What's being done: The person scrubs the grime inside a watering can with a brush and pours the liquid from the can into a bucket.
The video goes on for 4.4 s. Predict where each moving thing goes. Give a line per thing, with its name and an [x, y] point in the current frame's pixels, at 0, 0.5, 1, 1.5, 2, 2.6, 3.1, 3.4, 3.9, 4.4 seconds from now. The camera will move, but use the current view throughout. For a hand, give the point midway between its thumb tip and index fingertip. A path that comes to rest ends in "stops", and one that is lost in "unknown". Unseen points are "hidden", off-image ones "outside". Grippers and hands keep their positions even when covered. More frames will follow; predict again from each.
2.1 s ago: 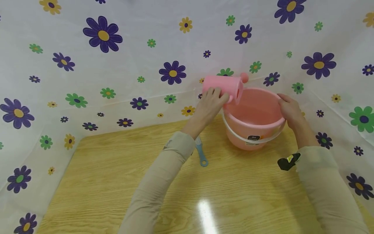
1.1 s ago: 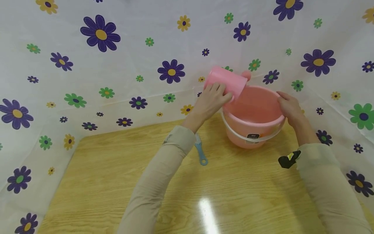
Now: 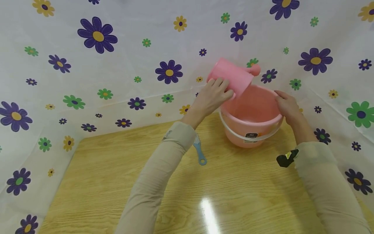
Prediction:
pink watering can: [232, 77] [233, 75] [235, 75] [237, 75] [236, 75] [239, 75] [237, 79] [240, 83] stops

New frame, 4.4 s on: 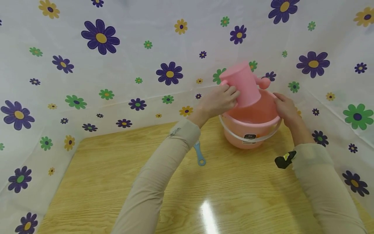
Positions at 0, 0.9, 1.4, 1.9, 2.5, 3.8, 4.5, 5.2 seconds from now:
pink watering can: [241, 85] [236, 93] [235, 93] [234, 92] [228, 89] [242, 89] stops
left hand: [221, 96] [217, 105] [217, 107] [218, 107] [214, 105] [221, 100] stops

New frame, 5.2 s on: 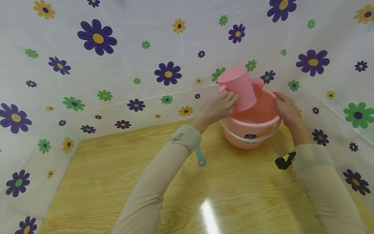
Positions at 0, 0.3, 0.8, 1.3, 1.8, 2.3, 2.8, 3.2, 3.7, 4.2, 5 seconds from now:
pink watering can: [238, 88] [239, 90] [231, 89] [227, 90] [217, 87] [207, 87] [204, 89] [200, 95] [197, 101] [187, 107] [144, 129]
left hand: [220, 102] [223, 103] [215, 103] [215, 106] [208, 103] [200, 104] [198, 105] [198, 110] [195, 116] [183, 121] [139, 130]
right hand: [263, 95] [264, 94] [263, 95] [264, 95] [264, 94] [263, 95] [263, 95] [264, 95] [264, 95] [267, 92] [270, 100]

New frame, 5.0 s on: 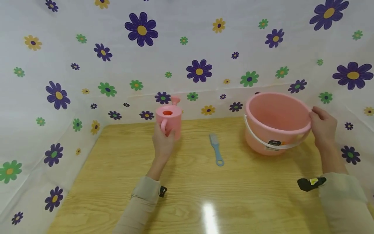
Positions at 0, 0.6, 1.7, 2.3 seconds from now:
pink watering can: [169, 122] [156, 129] [154, 137] [152, 138]
left hand: [165, 122] [151, 132] [150, 143] [147, 146]
right hand: [300, 109] [304, 114] [231, 136] [226, 141]

